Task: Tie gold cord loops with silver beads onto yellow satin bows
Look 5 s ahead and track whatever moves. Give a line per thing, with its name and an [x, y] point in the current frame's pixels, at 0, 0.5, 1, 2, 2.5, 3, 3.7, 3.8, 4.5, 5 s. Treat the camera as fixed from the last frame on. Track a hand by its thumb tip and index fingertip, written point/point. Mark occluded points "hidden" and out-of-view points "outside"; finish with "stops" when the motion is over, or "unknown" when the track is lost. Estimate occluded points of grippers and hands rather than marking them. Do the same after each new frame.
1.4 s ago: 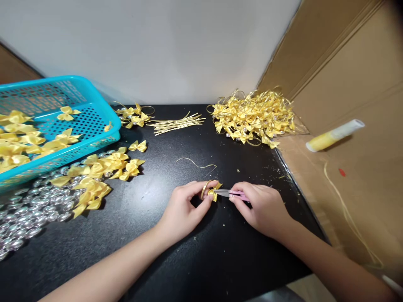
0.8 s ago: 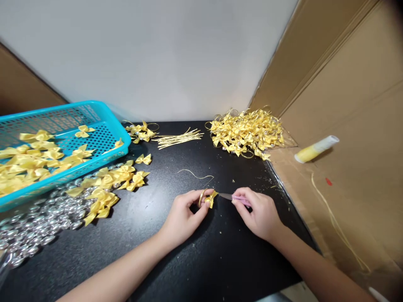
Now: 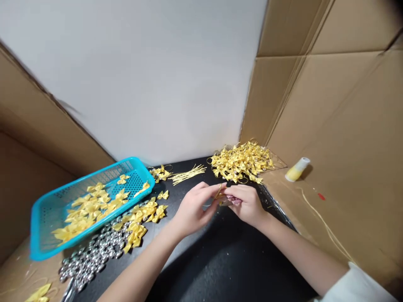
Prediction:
pink thread snips: [234, 200] [290, 182] [282, 173] [284, 185] [284, 185] [284, 185] [284, 185] [284, 185] [287, 193] [287, 194]
yellow satin bow with gold loop: [221, 192] [248, 189] [246, 196] [238, 193] [222, 184] [224, 186] [222, 187] [220, 186] [227, 186] [241, 193]
left hand: [217, 201]/[227, 186] [241, 194]/[245, 174] [237, 203]/[246, 183] [229, 197]/[230, 193] [217, 183]/[217, 183] [217, 185]/[217, 184] [218, 181]/[218, 183] [216, 180]/[216, 182] [228, 185]/[219, 185] [242, 193]/[235, 192]
right hand: [228, 195]/[217, 196] [275, 178]/[271, 187] [283, 177]/[277, 175] [244, 193]/[240, 176] [225, 181]/[221, 181] [232, 183]/[231, 181] [227, 181]/[222, 179] [225, 181]/[221, 182] [285, 194]/[288, 192] [289, 195]/[288, 199]

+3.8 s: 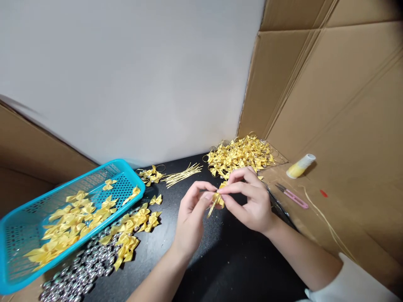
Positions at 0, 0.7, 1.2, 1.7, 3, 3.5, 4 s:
pink thread snips: [292, 195] [289, 191] [288, 192] [277, 206] [283, 207] [289, 202] [294, 205]
yellow satin bow with gold loop: [218, 200] [226, 196] [241, 199] [256, 198] [265, 202] [263, 194] [252, 197]
left hand: [213, 192]/[213, 193] [227, 196]/[216, 194] [243, 200]/[234, 198] [254, 199]/[244, 200] [263, 204]/[256, 203] [262, 192]/[256, 198] [251, 203]/[246, 201]
right hand: [224, 193]/[219, 195] [286, 192]/[289, 189] [289, 193]/[289, 196] [279, 211]/[271, 202] [282, 208]/[276, 203] [288, 202]/[283, 197] [257, 197]/[252, 200]

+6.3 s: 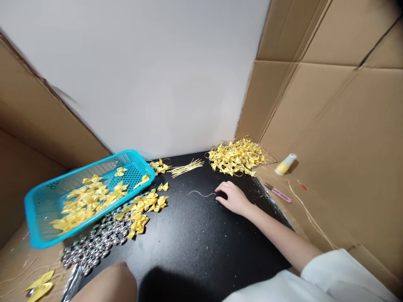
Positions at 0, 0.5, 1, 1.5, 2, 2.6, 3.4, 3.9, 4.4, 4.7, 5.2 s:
yellow satin bow with silver bead: hidden hidden [242, 160] [218, 156] [206, 158] [198, 157] [199, 163] [244, 159] hidden hidden hidden
right hand: [218, 198]/[216, 195] [213, 201]/[213, 200] [239, 157]/[241, 164] [215, 138]/[216, 147] [214, 145]/[210, 149] [201, 154]/[199, 163] [199, 167]/[198, 168] [242, 155]/[242, 154] [237, 167]/[237, 166] [221, 171]/[220, 171] [202, 190]/[202, 185]

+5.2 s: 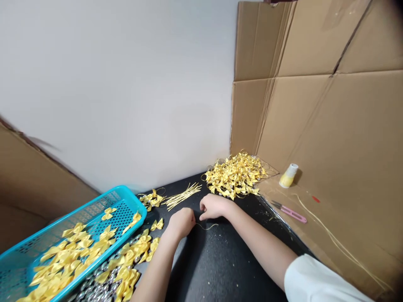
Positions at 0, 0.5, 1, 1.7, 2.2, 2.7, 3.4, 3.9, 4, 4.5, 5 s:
single gold cord piece: [205, 228] [184, 198] [183, 194] [194, 193] [184, 193] [185, 198] [182, 196] [185, 201] [186, 201] [187, 205] [184, 206]
left hand: [193, 221]/[193, 226] [185, 196]/[184, 200] [183, 198]/[185, 201] [200, 201]/[205, 208] [189, 191]/[192, 200] [180, 189]/[186, 186] [187, 194]/[189, 192] [186, 192]/[189, 190] [190, 194]/[192, 193] [194, 200]/[193, 204] [186, 197]/[187, 204]
right hand: [202, 221]/[201, 215] [186, 198]/[183, 202] [189, 193]/[191, 196] [198, 178]/[198, 179] [191, 190]/[192, 192] [193, 189]/[194, 194] [193, 189]/[193, 195] [192, 193]/[192, 199] [192, 192]/[192, 197] [191, 193]/[192, 199] [189, 199]/[191, 201]

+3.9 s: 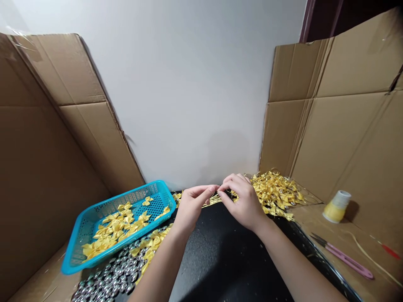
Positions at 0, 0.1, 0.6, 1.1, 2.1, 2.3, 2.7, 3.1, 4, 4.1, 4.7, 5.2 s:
single gold cord piece: [217, 188] [218, 189] [218, 193] [216, 192] [219, 196] [219, 196] [217, 195] [217, 195] [217, 195] [217, 195] [216, 194] [224, 211]
left hand: [216, 187]/[218, 188] [219, 190]/[219, 192] [221, 196]/[220, 202] [215, 192]/[215, 199] [221, 197]/[222, 199] [221, 198]/[220, 202] [219, 195]/[218, 200] [219, 196]/[217, 202] [209, 197]/[214, 201] [214, 197]/[216, 202] [215, 193]/[214, 207] [222, 211]/[223, 219]
right hand: [220, 190]/[220, 196] [220, 189]/[220, 194] [219, 190]/[219, 196] [217, 195]/[219, 198] [220, 192]/[222, 198] [220, 192]/[222, 198] [217, 196]/[221, 198] [220, 193]/[222, 198] [220, 194]/[223, 198] [220, 194]/[223, 198] [221, 195]/[223, 199] [228, 212]/[231, 215]

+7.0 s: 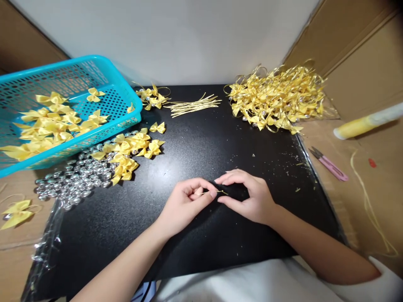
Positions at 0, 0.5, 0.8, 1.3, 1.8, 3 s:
pink thread snips: [328, 164] [328, 164] [328, 164] [328, 164] [328, 164] [298, 174]
right hand: [219, 198]/[223, 188] [225, 192]/[226, 193] [228, 194]/[232, 198] [236, 189]/[246, 189] [225, 190]/[228, 190] [301, 188]/[289, 187]

